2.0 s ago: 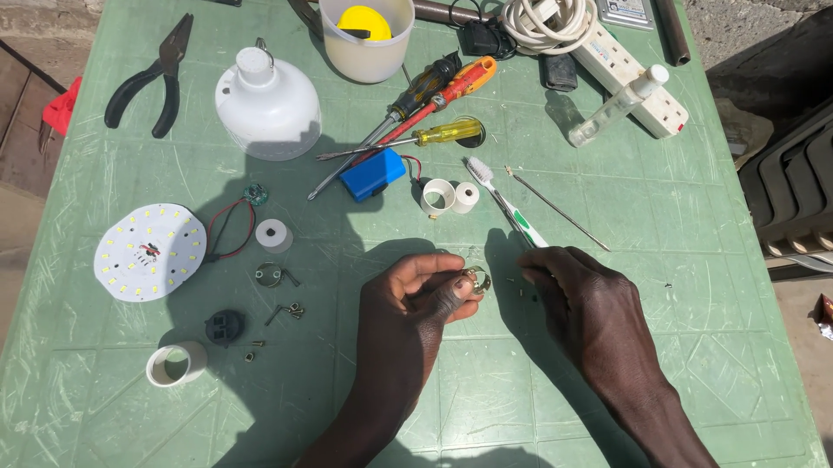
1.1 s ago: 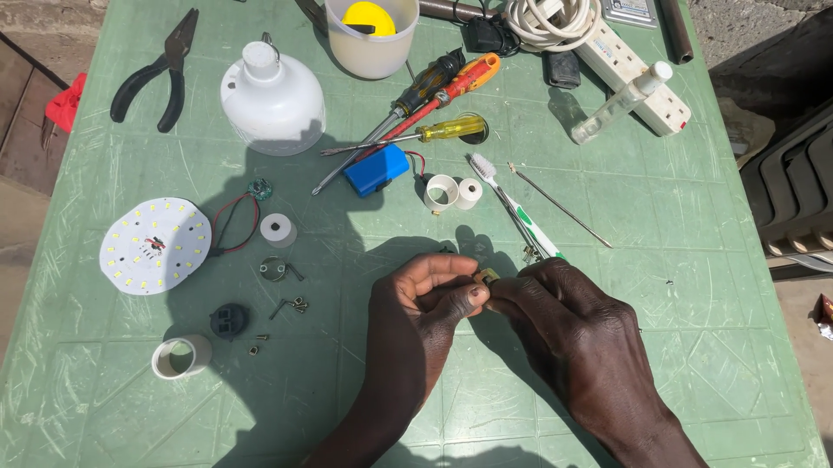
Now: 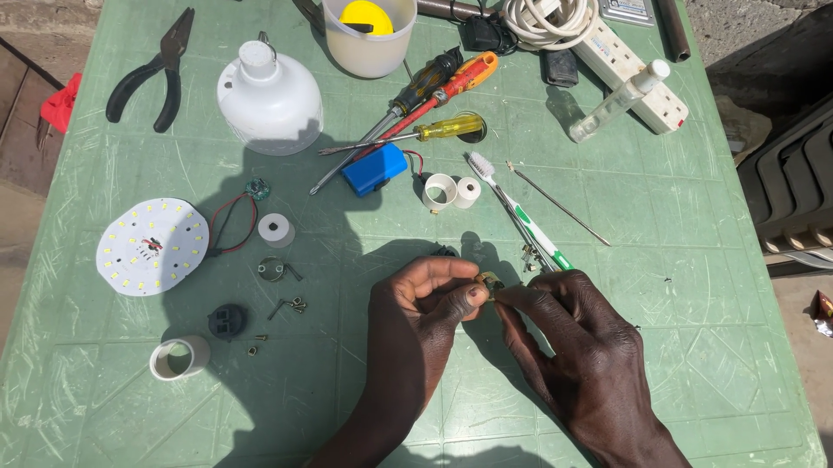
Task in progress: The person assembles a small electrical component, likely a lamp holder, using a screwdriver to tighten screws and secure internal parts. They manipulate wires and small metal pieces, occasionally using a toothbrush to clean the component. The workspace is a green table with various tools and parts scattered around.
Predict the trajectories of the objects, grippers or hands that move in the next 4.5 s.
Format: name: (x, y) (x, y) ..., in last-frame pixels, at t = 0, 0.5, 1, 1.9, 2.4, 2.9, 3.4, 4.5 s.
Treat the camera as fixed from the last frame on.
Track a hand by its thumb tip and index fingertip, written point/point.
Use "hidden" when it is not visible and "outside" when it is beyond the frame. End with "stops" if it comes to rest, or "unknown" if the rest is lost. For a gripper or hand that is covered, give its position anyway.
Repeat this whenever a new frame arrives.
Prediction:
small brass ring fitting: (488, 282) (485, 286) (479, 278) (488, 275) (490, 273) (495, 277) (507, 283) (499, 296)
long yellow-handled screwdriver: (541, 263) (541, 263) (559, 282) (571, 280) (564, 268) stops
left hand: (483, 288)/(478, 269) (478, 286)/(474, 268) (472, 280)/(467, 263) (482, 277)/(472, 261) (484, 279)/(476, 258) (487, 281)/(486, 256) (501, 284)/(504, 262) (492, 291)/(498, 271)
right hand: (506, 313)/(498, 295) (535, 298)/(530, 284) (574, 328)/(581, 288) (582, 322)/(589, 303) (518, 289)/(519, 286) (537, 287)/(536, 278) (519, 281)/(505, 270) (515, 302)/(491, 294)

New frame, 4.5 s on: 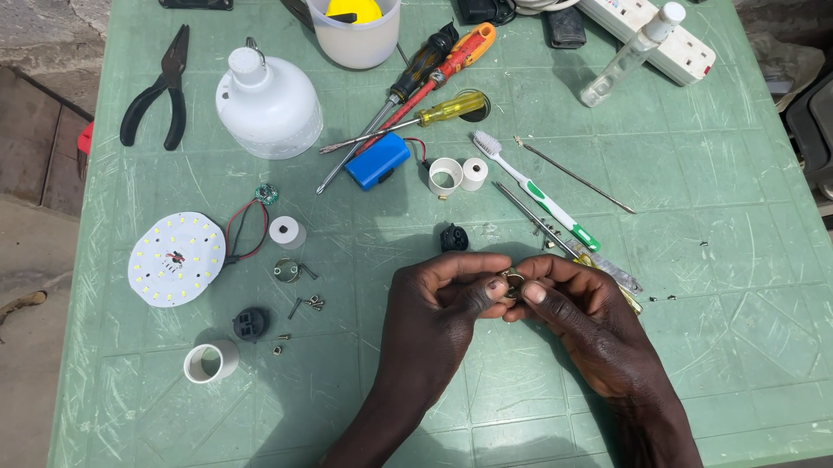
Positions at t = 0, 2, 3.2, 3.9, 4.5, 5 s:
long yellow-handled screwdriver: (577, 257) (712, 382) (647, 356) (647, 351) (642, 345) (650, 350)
right hand: (531, 288)/(506, 282) (794, 408)/(780, 369) (699, 378)/(699, 362) (701, 375)/(700, 360) (699, 370)/(700, 347) (716, 379)/(706, 351)

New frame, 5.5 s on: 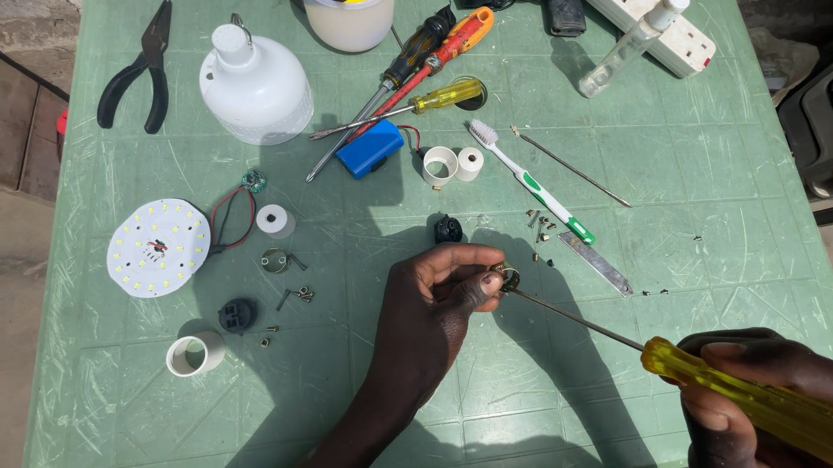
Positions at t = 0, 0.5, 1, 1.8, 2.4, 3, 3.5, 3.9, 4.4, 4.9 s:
long yellow-handled screwdriver: (648, 351) (638, 348) (639, 358) (634, 351) (635, 356) (615, 348) (600, 342) (575, 320) (598, 319) (588, 318)
right hand: (714, 373)/(708, 353) (692, 370)/(691, 357) (691, 409)/(695, 353) (688, 378)/(694, 350) (683, 380)/(683, 357) unknown

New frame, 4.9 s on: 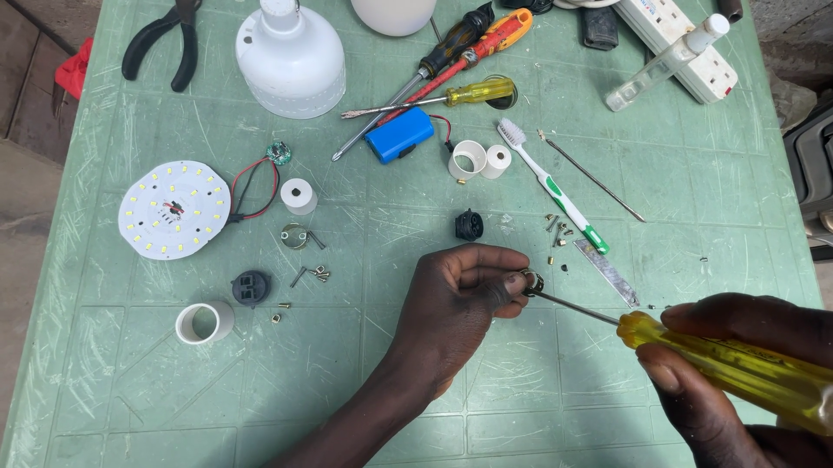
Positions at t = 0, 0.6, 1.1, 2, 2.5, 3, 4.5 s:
long yellow-handled screwdriver: (625, 326) (632, 327) (625, 322) (638, 326) (638, 325) (634, 325) (740, 321)
right hand: (644, 348)/(667, 329) (646, 351)/(679, 326) (637, 350)/(668, 326) (647, 345)/(680, 328) (648, 344)/(678, 333) (643, 340)/(668, 333) outside/(747, 318)

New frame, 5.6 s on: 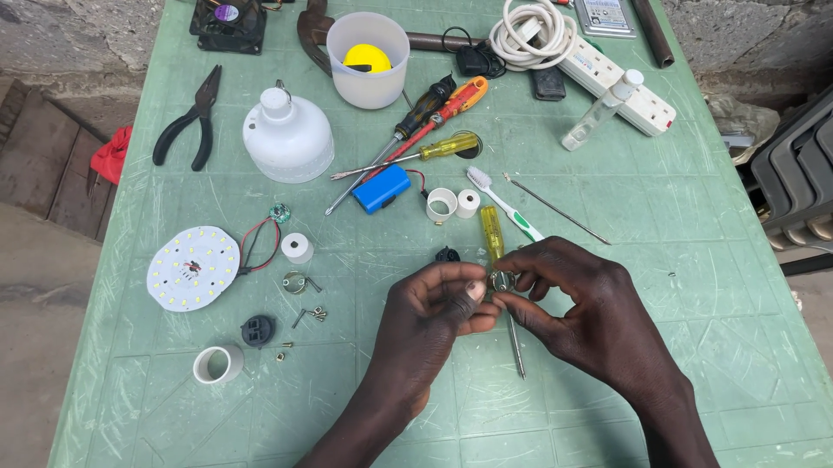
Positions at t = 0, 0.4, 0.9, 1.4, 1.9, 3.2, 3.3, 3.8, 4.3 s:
small brass ring fitting: (500, 281) (496, 260) (471, 263) (470, 256) stops
black round lamp holder insert: (446, 256) (447, 270) (464, 271) stops
left hand: (484, 284)/(488, 274) (456, 308)/(447, 247) (472, 285)/(473, 250) (470, 278)/(467, 240) (468, 279)/(463, 240) (466, 284)/(459, 246) stops
right hand: (494, 305)/(494, 272) (498, 282)/(491, 247) (475, 280)/(468, 254) (469, 267)/(465, 246) (466, 265)/(462, 245) (460, 273)/(459, 252) (460, 275)/(459, 252) (462, 271)/(459, 250) (463, 269)/(458, 246)

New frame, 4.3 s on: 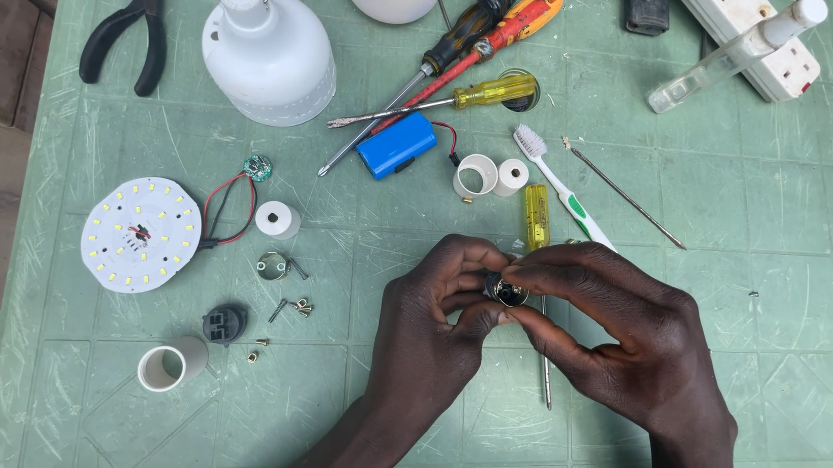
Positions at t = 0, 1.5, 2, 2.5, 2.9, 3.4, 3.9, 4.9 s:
small brass ring fitting: (512, 290) (507, 266) (496, 260) (496, 261) (496, 262) (497, 263) (500, 262) (494, 258)
long yellow-handled screwdriver: (541, 273) (532, 259) (759, 344) (637, 310) (628, 308) (618, 308) (596, 308) (602, 272)
black round lamp holder insert: (497, 286) (491, 263) (480, 256) (482, 257) (481, 258) (481, 258) (486, 258) (477, 256)
left hand: (502, 312)/(506, 268) (485, 287)/(512, 252) (475, 280)/(501, 243) (474, 280)/(503, 244) (475, 280)/(503, 244) (475, 280)/(503, 245) (472, 275)/(508, 245) (459, 274)/(501, 243)
right hand: (508, 310)/(507, 279) (522, 239)/(546, 227) outside/(813, 329) (715, 402)/(808, 374) (698, 386)/(794, 360) (679, 392)/(780, 367) (612, 393)/(727, 432) (605, 339)/(730, 330)

